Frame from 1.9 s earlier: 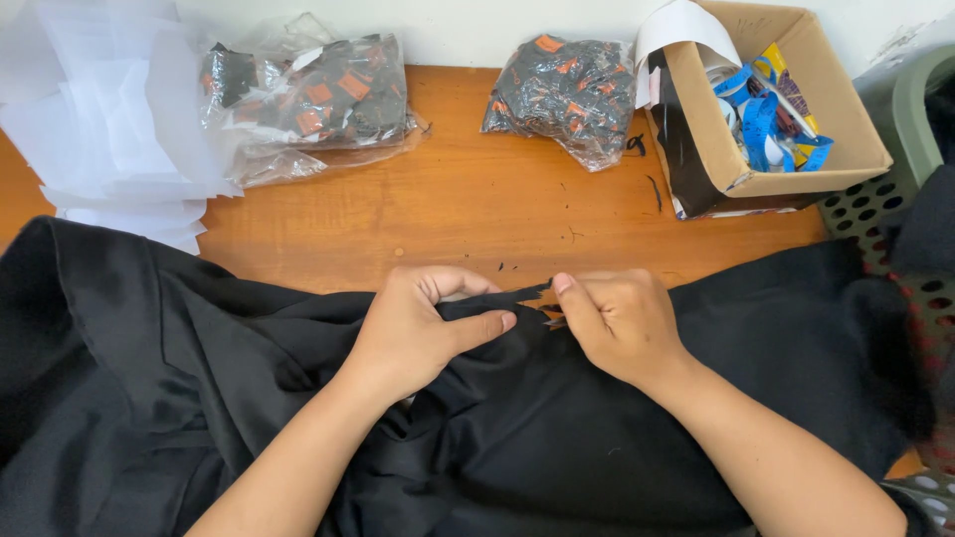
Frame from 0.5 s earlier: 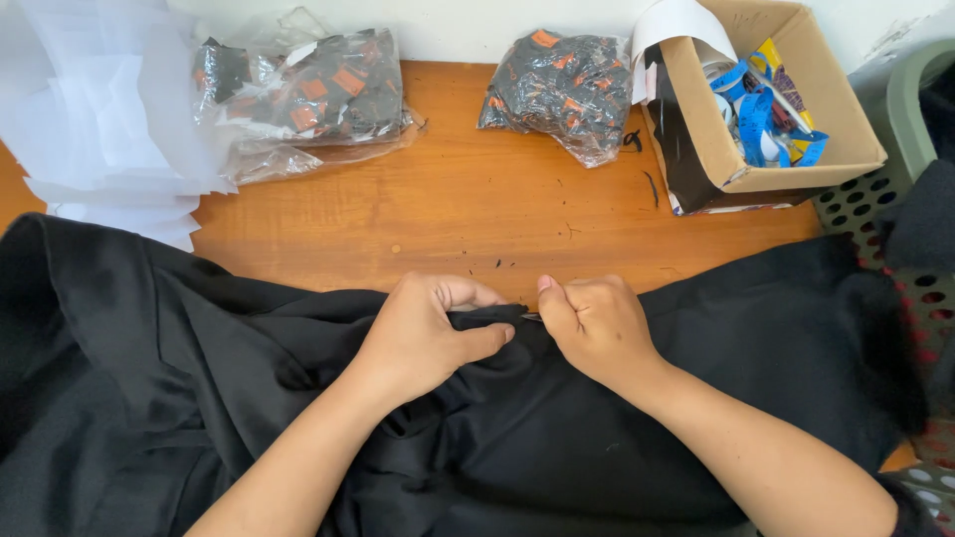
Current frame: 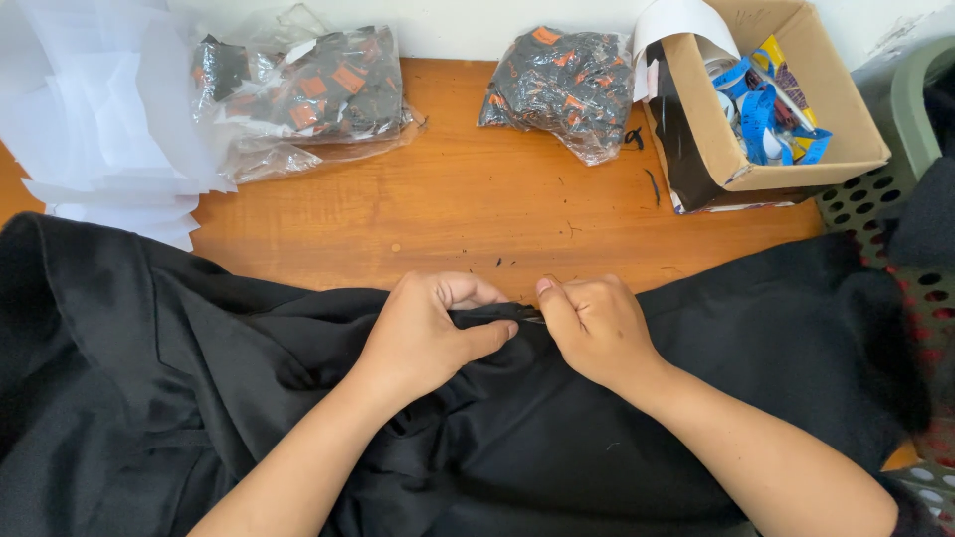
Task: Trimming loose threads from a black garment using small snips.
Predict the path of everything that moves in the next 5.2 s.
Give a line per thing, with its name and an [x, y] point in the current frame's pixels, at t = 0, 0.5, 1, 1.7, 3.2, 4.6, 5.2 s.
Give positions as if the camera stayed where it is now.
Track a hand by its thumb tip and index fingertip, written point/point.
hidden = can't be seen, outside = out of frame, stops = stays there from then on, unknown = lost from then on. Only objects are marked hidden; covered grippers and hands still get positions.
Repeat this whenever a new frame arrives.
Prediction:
small thread snips: [537, 318] [535, 323] [532, 325] [534, 320] [530, 322] [519, 327] [519, 327]
right hand: [548, 282]/[580, 343] [543, 281]/[579, 343] [538, 282]/[575, 346] [544, 278]/[582, 342] [539, 277]/[571, 344] [529, 282]/[569, 345] [526, 282]/[564, 347]

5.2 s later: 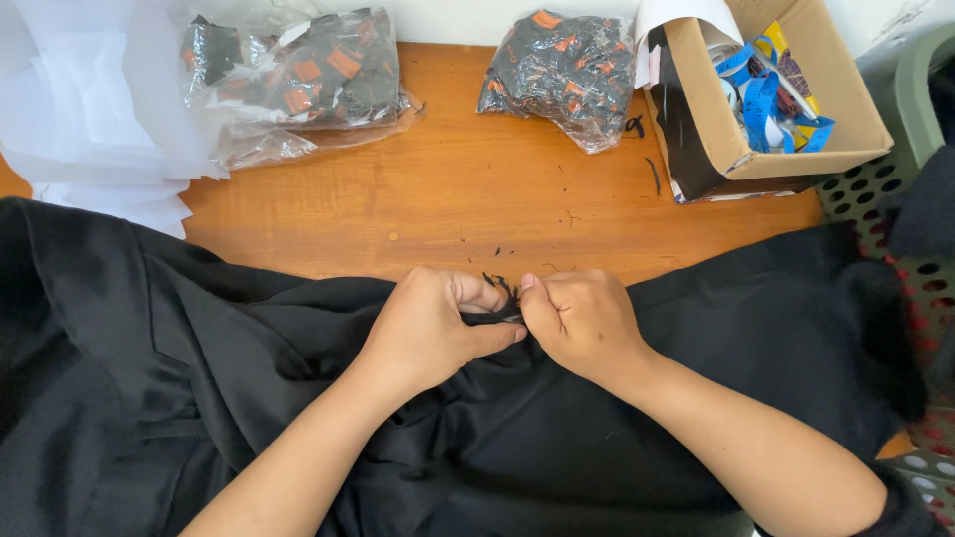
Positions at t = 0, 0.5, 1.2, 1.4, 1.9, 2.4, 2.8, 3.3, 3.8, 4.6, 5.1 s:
small thread snips: [518, 316] [580, 288] [580, 291] [575, 282] [570, 311] [547, 302] [541, 304] [573, 265] [576, 300] [567, 318] [571, 264]
left hand: [509, 333]/[508, 312] [524, 329]/[525, 306] [424, 299]/[414, 277] [394, 327]/[331, 334] [381, 288]/[334, 319] [482, 310]/[456, 319] [469, 304]/[459, 343] [434, 313]/[463, 314] [487, 318]/[475, 322] [514, 339]/[520, 335] [506, 328]/[513, 309]
right hand: [525, 271]/[563, 336] [594, 235]/[562, 312] [532, 303]/[554, 308] [529, 290]/[561, 295] [540, 377]/[577, 310] [506, 302]/[565, 322] [505, 304]/[549, 333] [536, 263]/[516, 280] [519, 319]/[523, 318] [518, 311]/[524, 327] [567, 263]/[529, 279]

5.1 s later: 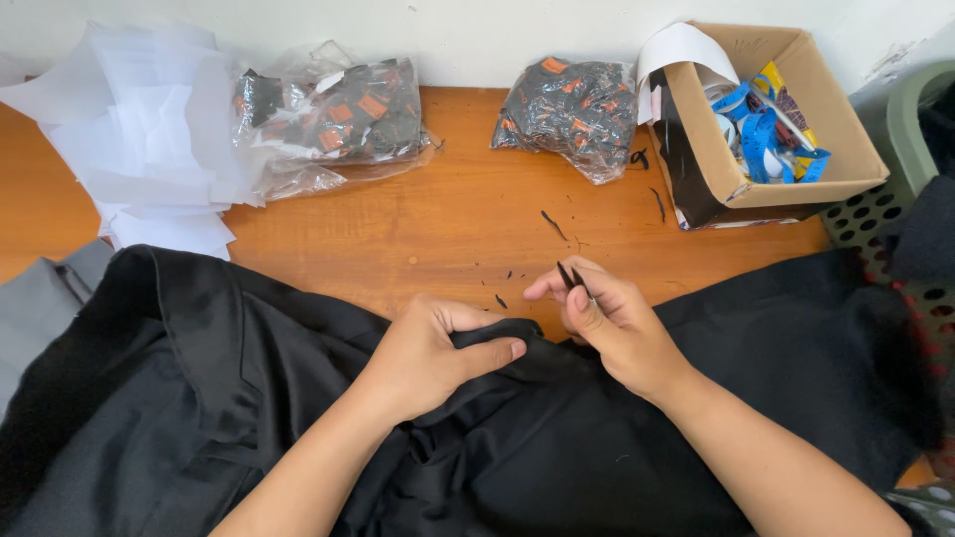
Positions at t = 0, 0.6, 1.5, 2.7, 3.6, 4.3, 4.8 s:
small thread snips: [576, 285] [580, 316] [553, 338] [537, 336] stops
right hand: [571, 284]/[537, 300] [535, 329]/[537, 327] [563, 300]/[595, 361] [551, 290]/[578, 359] [543, 292]/[571, 359] [555, 282]/[580, 347] [550, 291]/[583, 354]

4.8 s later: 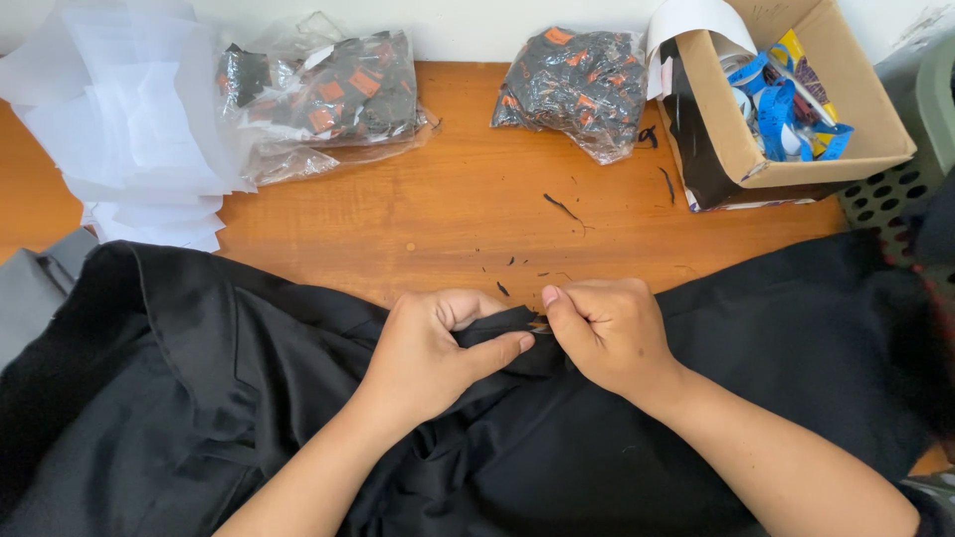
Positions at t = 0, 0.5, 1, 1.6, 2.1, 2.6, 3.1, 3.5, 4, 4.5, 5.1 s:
small thread snips: [540, 324] [542, 335] [536, 342] [536, 338] [537, 337] [531, 335] [536, 337] [525, 342] [532, 340] [534, 336] [604, 303]
left hand: [523, 339]/[521, 326] [520, 354]/[514, 339] [516, 357]/[483, 328] [507, 353]/[492, 317] [522, 353]/[532, 341] [521, 349]/[529, 334] [519, 350]/[526, 341] [517, 354]/[522, 346] [518, 354]/[523, 349] [520, 351]/[523, 349] [495, 296]/[496, 291]
right hand: [554, 280]/[588, 345] [542, 291]/[591, 349] [536, 297]/[584, 356] [541, 293]/[588, 355] [546, 288]/[591, 353] [539, 287]/[579, 353] [545, 287]/[588, 349] [529, 290]/[576, 356] [536, 288]/[586, 350] [538, 285]/[582, 345] [545, 319]/[549, 312]

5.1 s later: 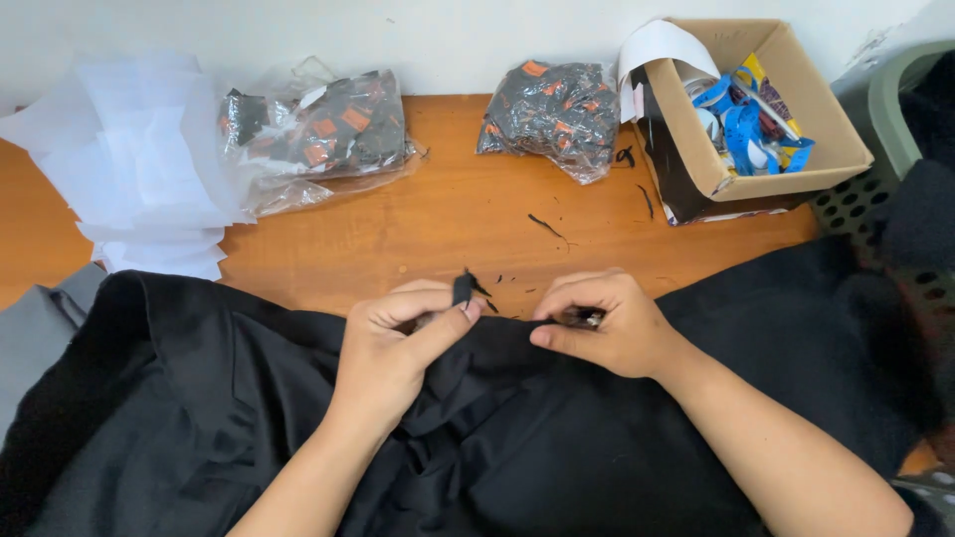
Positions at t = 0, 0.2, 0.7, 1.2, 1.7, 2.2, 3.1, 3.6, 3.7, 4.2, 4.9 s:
small thread snips: [583, 316] [595, 302] [603, 273] [585, 290] [576, 303] [587, 282] [593, 296] [597, 276] [601, 271] [619, 253] [607, 264]
left hand: [480, 314]/[481, 309] [471, 300]/[474, 298] [474, 299]/[474, 295] [473, 297]/[479, 302] [481, 301]/[483, 306] [475, 301]/[478, 305] [475, 304]/[481, 309] [451, 288]/[457, 293] stops
right hand: [529, 334]/[533, 327] [535, 318]/[540, 308] [566, 263]/[561, 294] [543, 297]/[537, 304] [528, 317]/[524, 304] [546, 292]/[543, 297] [552, 277]/[548, 296] [541, 293]/[548, 292] [546, 281]/[550, 288] [575, 249]/[565, 261] [574, 261]/[570, 288]

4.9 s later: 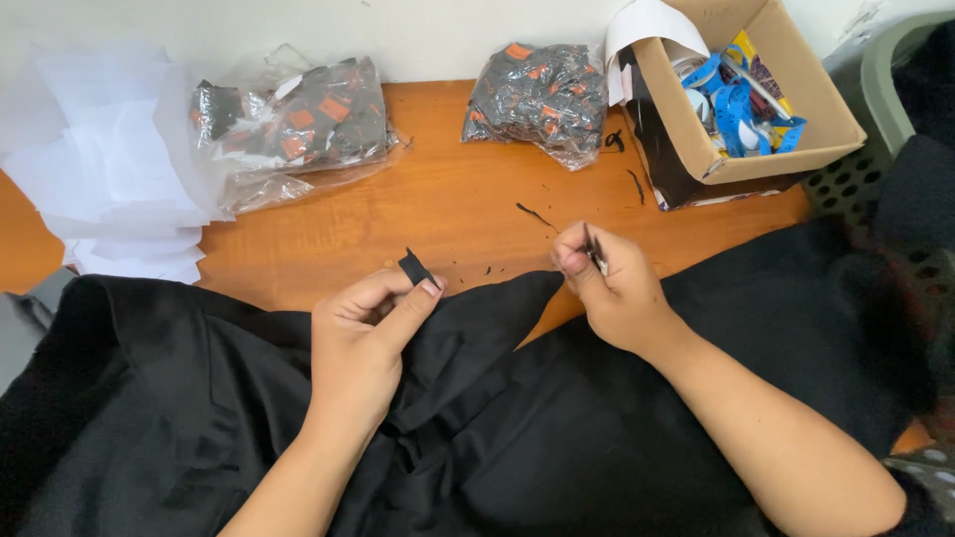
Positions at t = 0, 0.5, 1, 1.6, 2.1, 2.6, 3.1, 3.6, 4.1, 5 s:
small thread snips: [595, 251] [586, 259] [613, 213] [543, 263] stops
left hand: [433, 283]/[436, 289] [426, 279]/[429, 285] [405, 268]/[412, 274] stops
right hand: [562, 249]/[558, 276] [535, 267]/[542, 253] [631, 196]/[591, 227] [550, 258]/[536, 280] [547, 258]/[539, 283] [547, 258]/[542, 286] [550, 258]/[542, 286] [552, 257]/[546, 288] [553, 253]/[545, 284] [550, 249]/[550, 289]

